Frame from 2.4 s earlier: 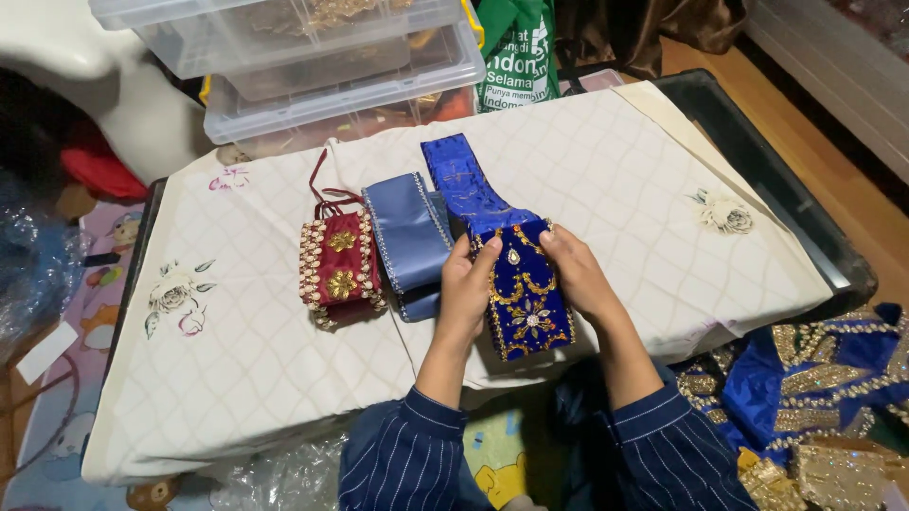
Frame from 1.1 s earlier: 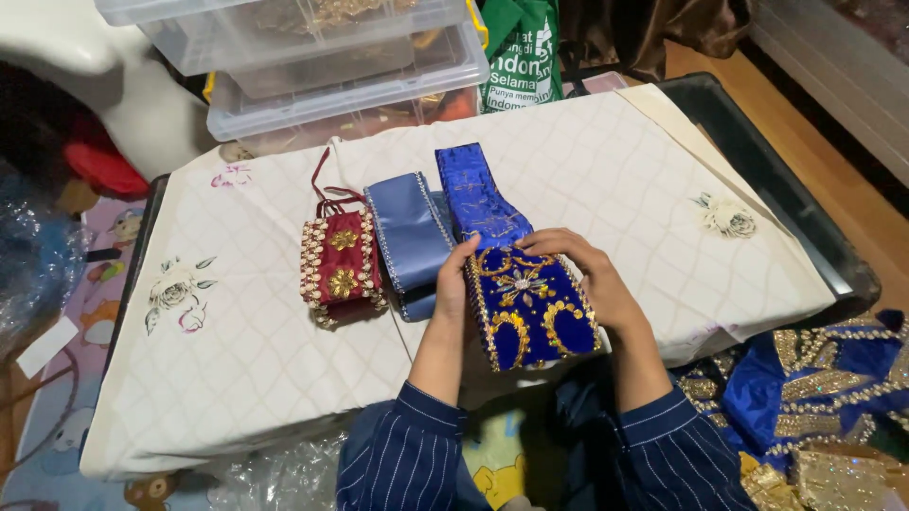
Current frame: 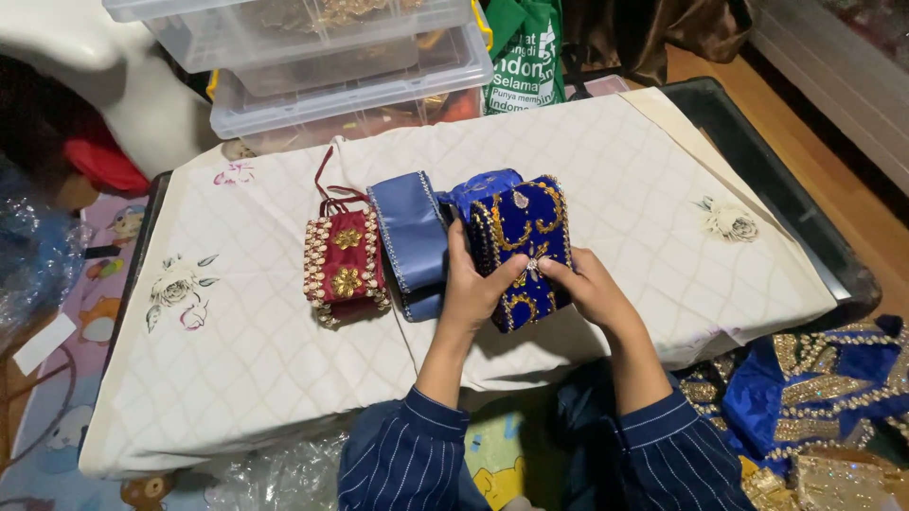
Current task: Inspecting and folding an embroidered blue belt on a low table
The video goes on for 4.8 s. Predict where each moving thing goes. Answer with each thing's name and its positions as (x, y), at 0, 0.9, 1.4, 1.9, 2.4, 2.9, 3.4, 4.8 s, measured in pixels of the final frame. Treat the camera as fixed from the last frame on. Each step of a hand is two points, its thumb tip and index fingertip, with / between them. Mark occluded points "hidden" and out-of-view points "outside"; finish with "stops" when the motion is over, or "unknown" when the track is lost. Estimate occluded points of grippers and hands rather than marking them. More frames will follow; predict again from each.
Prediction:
gold-embroidered blue velvet belt: (518, 250) (528, 275) (535, 271) (535, 272) (536, 267) (538, 264) (558, 254) (522, 283)
left hand: (534, 264)/(480, 207) (533, 264)/(487, 222) (514, 260)/(492, 209) (519, 256)/(495, 210) (522, 249)/(495, 228) (525, 253)/(503, 235) (531, 260)/(525, 281) (512, 260)/(494, 232)
right hand: (539, 265)/(546, 285) (573, 226)/(544, 223) (573, 216)/(562, 218) (578, 219)/(559, 219) (575, 213)/(555, 223) (581, 212)/(559, 218) (613, 207)/(585, 216) (561, 243)/(534, 237)

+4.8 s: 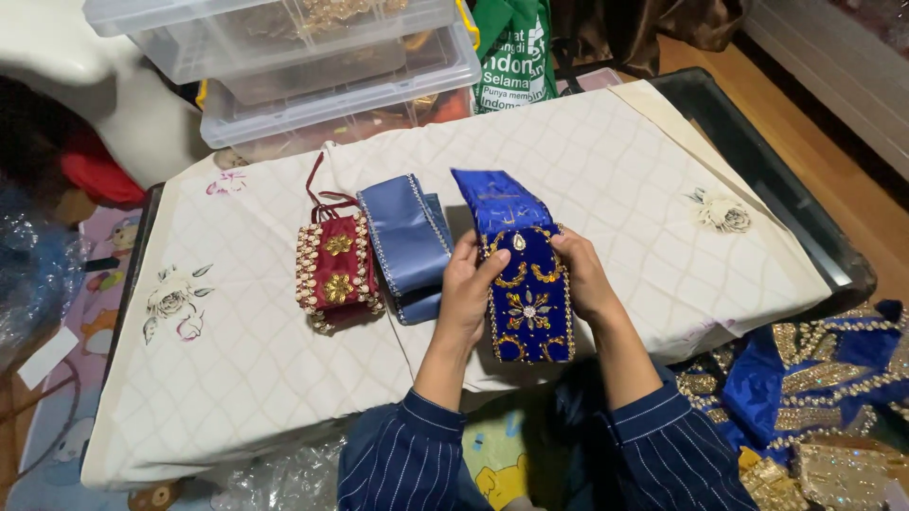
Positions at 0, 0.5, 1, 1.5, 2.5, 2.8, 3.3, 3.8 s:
gold-embroidered blue velvet belt: (520, 277) (517, 279) (506, 282) (514, 290) (546, 234) (541, 232) (525, 240) (511, 248)
left hand: (508, 255)/(489, 227) (507, 262)/(488, 231) (471, 247)/(464, 236) (479, 252)/(476, 236) (482, 243)/(499, 224) (479, 246)/(495, 229) (484, 255)/(498, 226) (498, 265)/(484, 232)
right hand: (558, 235)/(531, 230) (550, 246)/(524, 245) (547, 273)/(536, 202) (527, 311)/(537, 259) (547, 261)/(536, 253) (545, 247)/(538, 264) (533, 255)/(526, 267) (549, 238)/(550, 240)

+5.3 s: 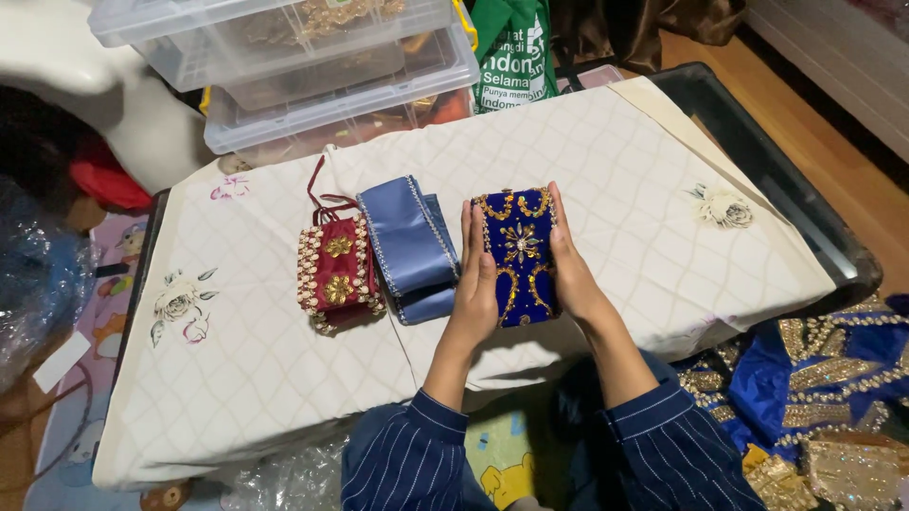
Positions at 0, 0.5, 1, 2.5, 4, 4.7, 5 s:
gold-embroidered blue velvet belt: (517, 255) (511, 251) (523, 267) (525, 271) (531, 266) (490, 261) (514, 273)
left hand: (484, 249)/(476, 202) (484, 239)/(454, 219) (510, 247)/(462, 210) (513, 247)/(486, 205) (502, 278)/(462, 198) (474, 241)/(442, 214) (502, 242)/(464, 220)
right hand: (553, 225)/(552, 183) (543, 221)/(547, 180) (549, 210)/(551, 194) (549, 215)/(539, 213) (595, 220)/(558, 203) (556, 238)/(529, 216) (537, 234)/(518, 240)

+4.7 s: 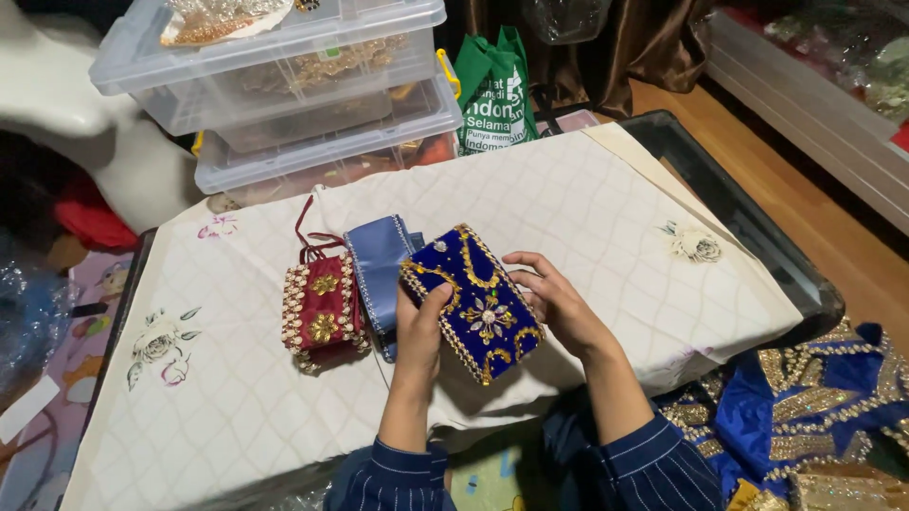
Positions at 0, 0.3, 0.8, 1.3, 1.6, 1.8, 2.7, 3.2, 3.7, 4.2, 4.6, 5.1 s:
gold-embroidered blue velvet belt: (473, 302) (496, 313) (501, 295) (504, 296) (526, 278) (532, 272) (531, 256) (511, 296) (516, 284) (509, 281) (516, 279) (492, 276)
left hand: (457, 283)/(426, 257) (483, 284)/(447, 263) (506, 283)/(461, 261) (501, 283)/(464, 255) (514, 292)/(495, 276) (521, 299)/(499, 271) (531, 315)/(497, 290) (497, 293)/(479, 276) (523, 297)/(486, 271) (506, 296)/(473, 270) (492, 292)/(466, 262) (447, 291)/(430, 270)
right hand: (534, 279)/(508, 257) (517, 275)/(500, 280) (524, 259)/(511, 251) (517, 254)/(514, 262) (543, 241)/(537, 250) (561, 237)/(546, 251) (560, 243)/(536, 243) (505, 294)/(519, 276) (510, 275)/(526, 268) (533, 257)/(520, 269) (529, 255)/(525, 269) (488, 251)/(505, 262)

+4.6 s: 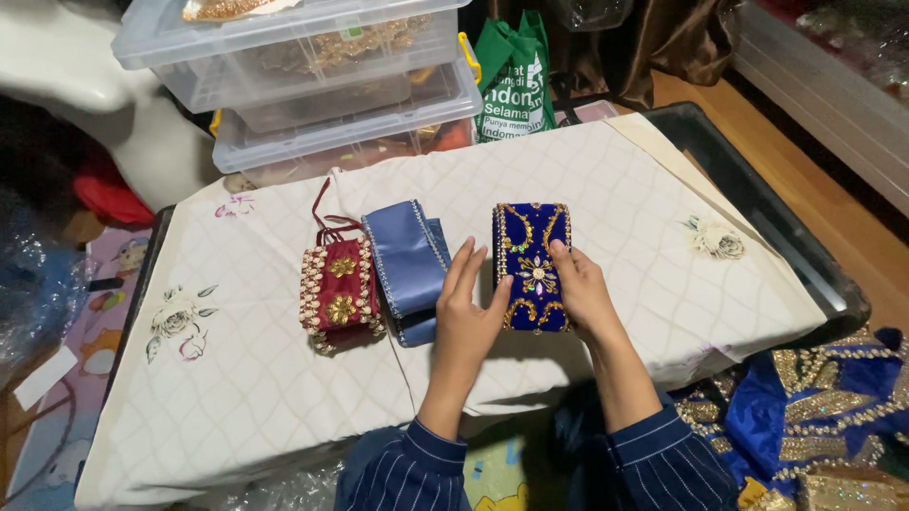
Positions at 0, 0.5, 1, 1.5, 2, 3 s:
gold-embroidered blue velvet belt: (533, 267) (507, 263) (487, 249) (481, 254) (468, 246) (469, 242)
left hand: (508, 278)/(484, 247) (462, 276)/(446, 253) (460, 274)/(442, 251) (471, 278)/(457, 255) (475, 285)/(465, 261) (499, 291)/(507, 270)
right hand: (549, 244)/(541, 258) (506, 237)/(520, 250) (485, 219)/(492, 239) (489, 235)/(510, 223) (475, 280)/(484, 239) (485, 302)/(484, 256)

